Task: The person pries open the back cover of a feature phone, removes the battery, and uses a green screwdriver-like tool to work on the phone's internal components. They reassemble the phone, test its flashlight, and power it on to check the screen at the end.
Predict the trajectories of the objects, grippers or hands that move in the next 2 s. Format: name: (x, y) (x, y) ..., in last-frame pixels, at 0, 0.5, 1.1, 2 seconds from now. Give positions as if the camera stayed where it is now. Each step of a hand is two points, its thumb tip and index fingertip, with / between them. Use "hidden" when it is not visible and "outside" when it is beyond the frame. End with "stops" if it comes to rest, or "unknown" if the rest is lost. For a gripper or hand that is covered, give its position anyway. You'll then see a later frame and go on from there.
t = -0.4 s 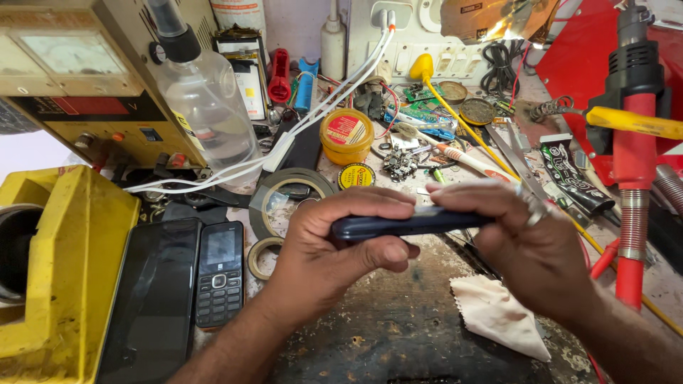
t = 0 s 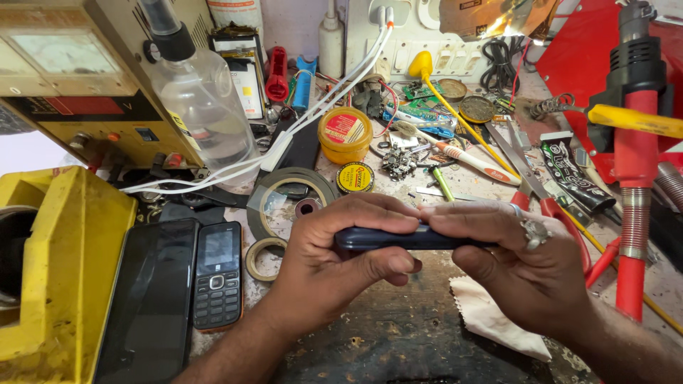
dark blue feature phone: (414, 239) (397, 214) (406, 206) (398, 227)
left hand: (404, 260)/(410, 224) (354, 211)/(369, 197) (327, 177)/(368, 184) (346, 184)/(377, 191)
right hand: (459, 259)/(444, 223) (499, 224)/(441, 194) (487, 186)/(441, 174) (432, 249)/(400, 226)

